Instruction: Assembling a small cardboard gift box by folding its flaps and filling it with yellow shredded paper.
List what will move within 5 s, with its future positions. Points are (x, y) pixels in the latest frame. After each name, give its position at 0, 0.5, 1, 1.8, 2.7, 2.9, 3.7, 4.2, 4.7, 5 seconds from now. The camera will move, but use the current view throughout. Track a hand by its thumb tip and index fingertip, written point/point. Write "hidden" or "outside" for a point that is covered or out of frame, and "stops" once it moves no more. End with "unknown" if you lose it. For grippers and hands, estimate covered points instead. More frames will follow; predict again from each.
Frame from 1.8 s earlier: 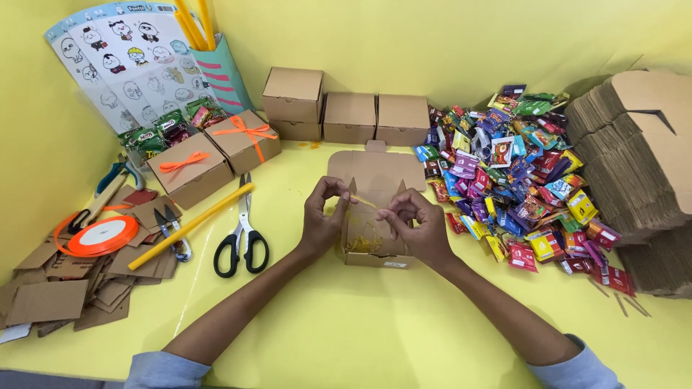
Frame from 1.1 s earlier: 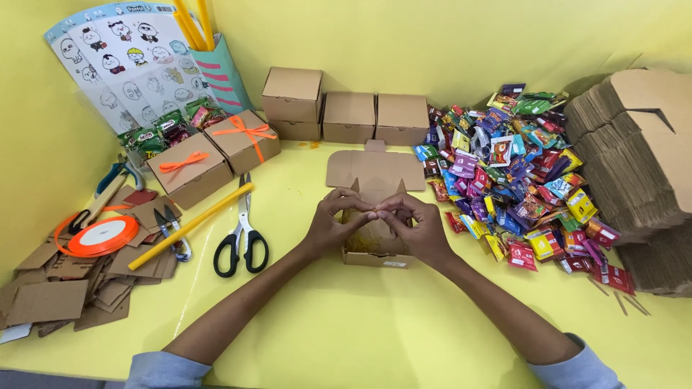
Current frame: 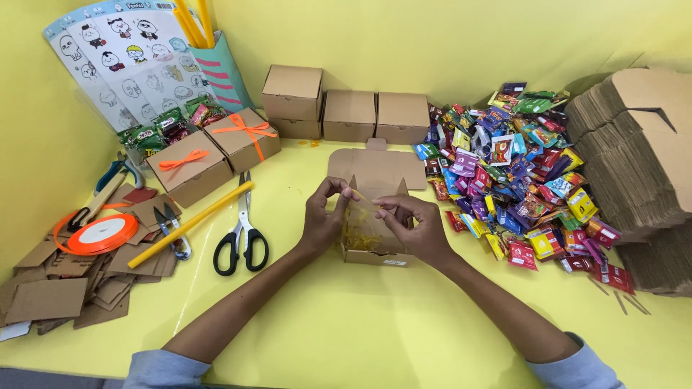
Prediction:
bunch of yellow shredded paper: (360, 200) (356, 195) (347, 193) (359, 212) (347, 205) (345, 204) (350, 197) (359, 214) (355, 209) (354, 206)
left hand: (349, 189)/(351, 191) (346, 187)/(347, 191) (335, 182)/(337, 185) (371, 213)/(368, 210) (360, 198)/(361, 202) (350, 191)/(353, 195) (329, 180)/(333, 183) (376, 220)/(376, 210) (362, 200)/(359, 214) (357, 197)/(355, 210)

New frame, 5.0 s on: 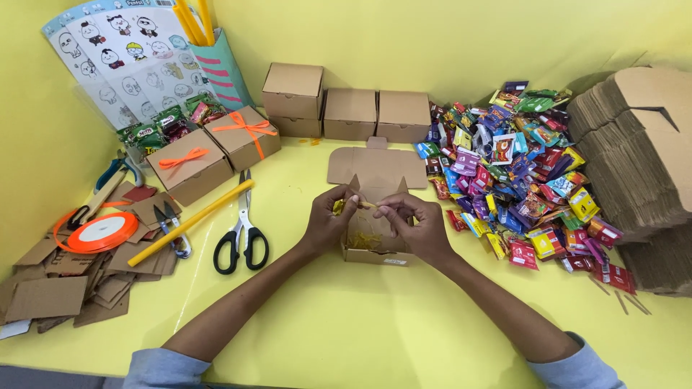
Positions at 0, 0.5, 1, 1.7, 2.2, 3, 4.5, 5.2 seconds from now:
left hand: (358, 196)/(356, 209) (355, 195)/(350, 208) (349, 193)/(344, 206) (341, 184)/(336, 184) (377, 219)/(377, 202) (355, 198)/(353, 204) (374, 218)/(383, 200) (377, 219)/(376, 207)

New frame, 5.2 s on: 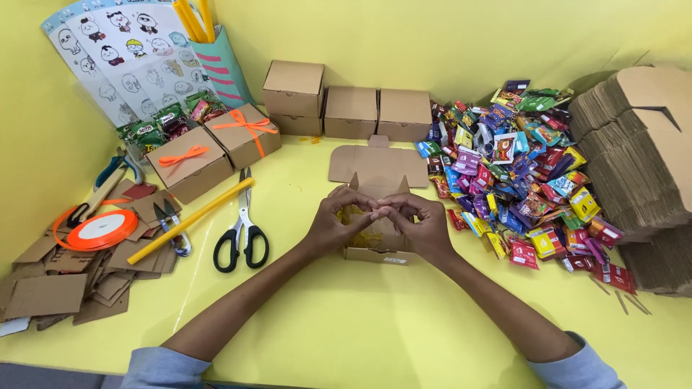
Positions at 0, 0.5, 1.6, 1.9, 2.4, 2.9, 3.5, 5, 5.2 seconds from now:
left hand: (377, 217)/(377, 205) (375, 211)/(371, 209) (358, 201)/(353, 208) (363, 208)/(356, 215) (367, 217)/(363, 221) (374, 215)/(372, 224) (359, 202)/(358, 215) (360, 207)/(365, 217) (360, 206)/(364, 217)

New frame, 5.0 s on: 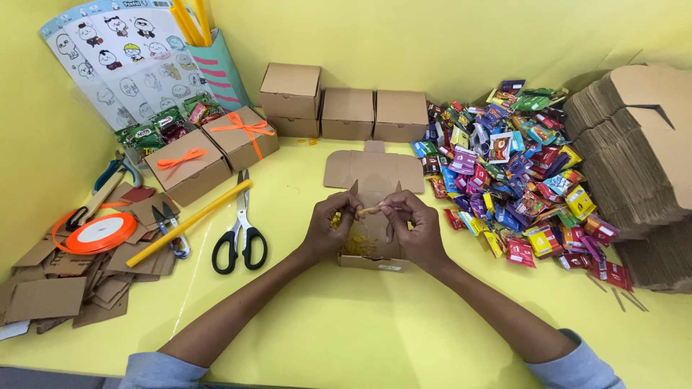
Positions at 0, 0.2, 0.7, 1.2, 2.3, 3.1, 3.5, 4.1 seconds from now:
left hand: (358, 207)/(362, 217) (358, 206)/(362, 217) (353, 205)/(346, 213) (352, 200)/(348, 214) (360, 201)/(360, 210) (371, 212)/(373, 205) (372, 217)/(370, 214) (357, 203)/(355, 209)
right hand: (386, 208)/(382, 207) (385, 209)/(378, 207) (383, 208)/(379, 211) (375, 213)/(385, 215) (370, 224)/(364, 221) (372, 218)/(376, 209) (371, 222)/(379, 210) (374, 215)/(372, 212)

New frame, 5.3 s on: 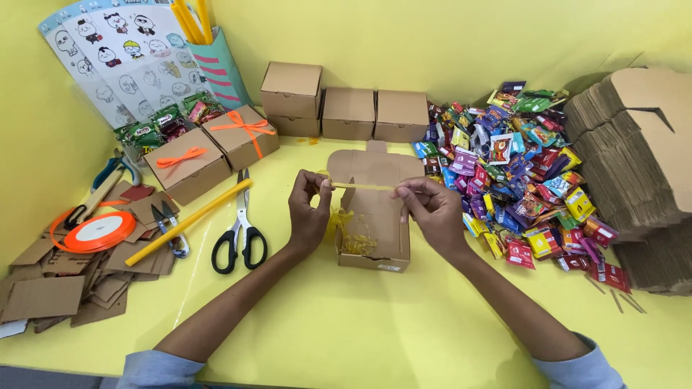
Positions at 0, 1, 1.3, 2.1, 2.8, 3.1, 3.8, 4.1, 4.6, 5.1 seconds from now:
bunch of yellow shredded paper: (339, 205) (335, 214) (359, 225) (367, 250) stops
small yellow paper strip: (314, 140) (314, 140) (314, 140) (314, 140) (309, 135) (307, 134) (370, 217) stops
left hand: (326, 181)/(324, 189) (336, 226)/(330, 215) (368, 239)/(377, 206) (305, 180)/(319, 164) (315, 152)/(312, 152) (315, 149)/(312, 149) (372, 215)/(371, 206) (370, 219)/(368, 212) (367, 215)/(366, 209) (362, 214)/(372, 213)
right hand: (403, 190)/(399, 188) (401, 198)/(395, 198) (405, 194)/(396, 197) (390, 226)/(365, 214) (410, 203)/(389, 207) (409, 205)/(394, 208) (375, 215)/(372, 205) (375, 223)/(369, 211) (377, 223)/(380, 218) (382, 221)/(382, 216)

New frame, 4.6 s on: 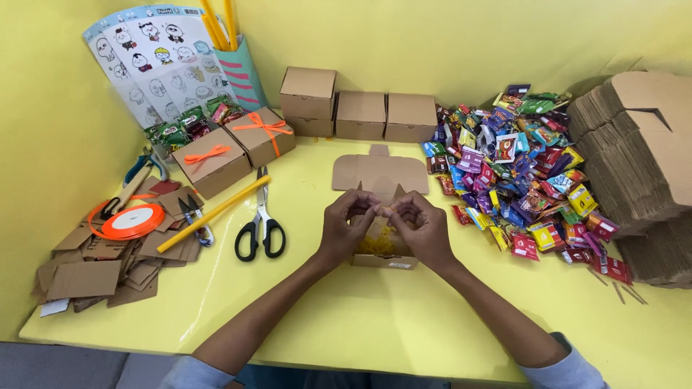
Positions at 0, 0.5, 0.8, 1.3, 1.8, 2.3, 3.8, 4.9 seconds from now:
left hand: (377, 206)/(377, 201) (373, 206)/(382, 205) (367, 202)/(375, 207) (353, 197)/(362, 203) (352, 196)/(360, 200) (387, 217)/(388, 201) (353, 194)/(359, 197) (383, 216)/(377, 218)

